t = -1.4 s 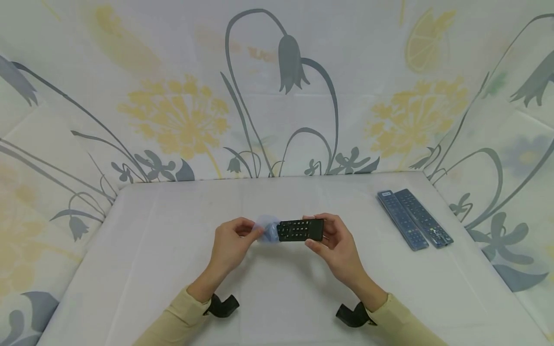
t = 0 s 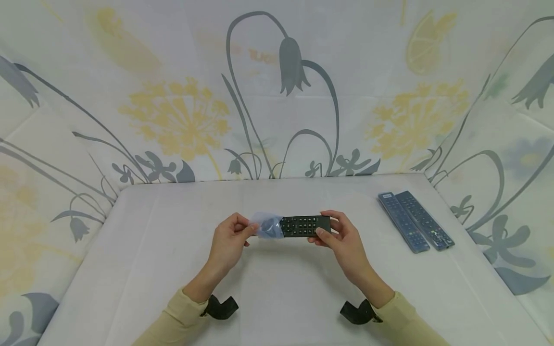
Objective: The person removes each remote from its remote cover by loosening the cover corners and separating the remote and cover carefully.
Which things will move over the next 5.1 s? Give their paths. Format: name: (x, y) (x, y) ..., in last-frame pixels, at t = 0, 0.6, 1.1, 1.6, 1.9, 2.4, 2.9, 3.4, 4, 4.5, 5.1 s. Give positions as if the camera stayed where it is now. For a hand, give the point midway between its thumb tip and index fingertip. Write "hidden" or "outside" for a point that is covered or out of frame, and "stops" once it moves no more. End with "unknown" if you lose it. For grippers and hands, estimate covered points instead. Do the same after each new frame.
black remote with red button: (299, 227) (301, 226) (302, 226) (303, 226) (303, 227) (301, 232) (301, 233) (302, 233) (302, 235) (303, 235) (317, 228)
translucent plastic remote cover: (268, 226) (267, 225) (265, 226) (267, 226) (266, 227) (264, 234) (263, 234) (262, 235) (260, 236) (259, 236) (238, 233)
left hand: (257, 226) (253, 226) (249, 226) (251, 226) (256, 227) (256, 228) (255, 229) (253, 230) (248, 230) (245, 231) (230, 228)
right hand: (320, 221) (322, 220) (323, 220) (326, 220) (327, 221) (324, 224) (324, 226) (325, 226) (325, 229) (328, 228) (341, 223)

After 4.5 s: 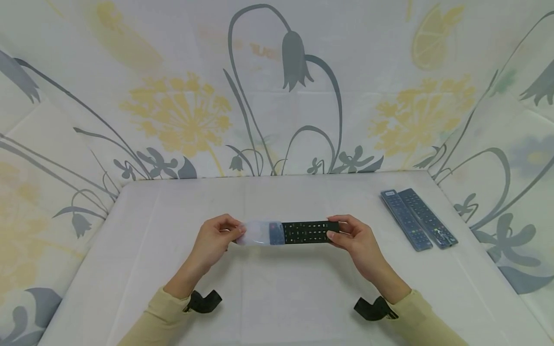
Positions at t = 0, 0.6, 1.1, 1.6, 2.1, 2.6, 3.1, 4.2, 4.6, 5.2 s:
black remote with red button: (306, 233) (320, 225) (317, 230) (312, 234) (303, 235) (291, 237) (279, 234) (251, 239) (245, 240) (245, 240)
translucent plastic remote cover: (261, 234) (240, 230) (236, 225) (225, 222) (222, 232) (223, 234) (227, 237) stops
left hand: (246, 229) (232, 225) (227, 222) (220, 227) (214, 238) (213, 245) (214, 241) (220, 245) stops
right hand: (330, 226) (344, 221) (340, 224) (336, 226) (326, 228) (314, 224) (302, 219) (270, 216) (262, 218) (263, 216)

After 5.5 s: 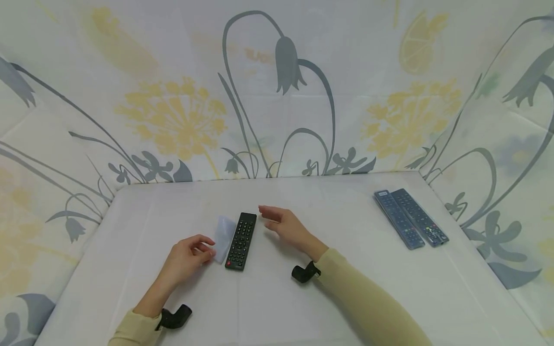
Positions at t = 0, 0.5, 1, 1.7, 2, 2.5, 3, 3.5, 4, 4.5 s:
black remote in labeled plastic cover: (399, 219) (399, 219) (399, 219) (399, 219) (399, 219) (397, 216) (396, 217) (395, 218) (387, 219) (375, 220)
right hand: (265, 216) (289, 207) (331, 200) (390, 204) (398, 213) (394, 216) (393, 217) (393, 216) (387, 215) (375, 216)

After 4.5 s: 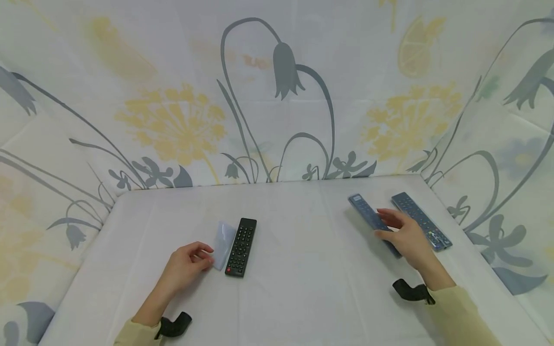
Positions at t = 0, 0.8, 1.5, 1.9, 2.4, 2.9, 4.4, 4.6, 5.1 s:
black remote in labeled plastic cover: (376, 225) (345, 237) (326, 243) (315, 249) (303, 255) (296, 258) (284, 253) (282, 254) (279, 250)
left hand: (216, 255) (215, 254) (226, 246) (246, 244) (269, 240) (273, 240) (278, 239) (278, 238) (280, 235)
right hand: (376, 220) (348, 233) (329, 241) (319, 248) (308, 255) (302, 258) (293, 235) (290, 235) (286, 235)

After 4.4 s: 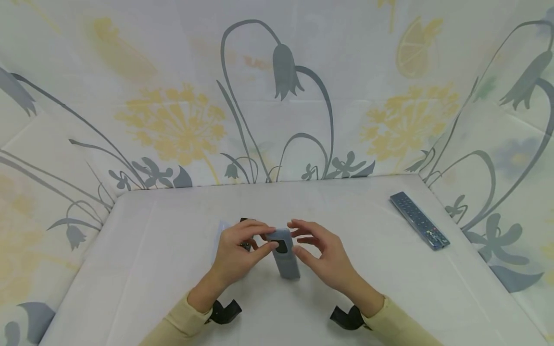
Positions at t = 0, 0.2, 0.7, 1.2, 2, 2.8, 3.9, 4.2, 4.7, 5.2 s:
black remote in labeled plastic cover: (284, 252) (283, 252) (279, 248) (278, 247) stops
left hand: (278, 238) (278, 238) (280, 234) (272, 229) (267, 226) (271, 223) (268, 216) (269, 217) stops
right hand: (293, 235) (290, 234) (286, 234) (283, 232) (280, 227) (282, 222) stops

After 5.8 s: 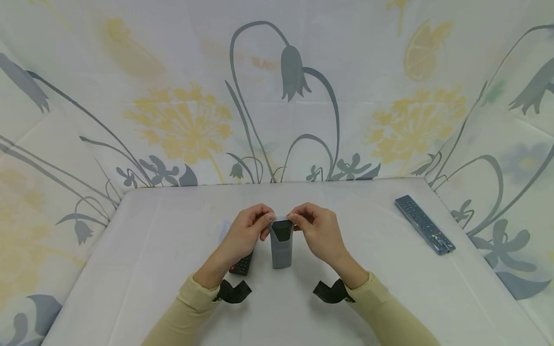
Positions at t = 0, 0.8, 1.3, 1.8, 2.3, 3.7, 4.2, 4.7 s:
left hand: (277, 218) (279, 219) (279, 216) (276, 221) (278, 224) (274, 231) stops
right hand: (291, 218) (291, 218) (290, 217) (295, 219) (299, 221) (294, 232) stops

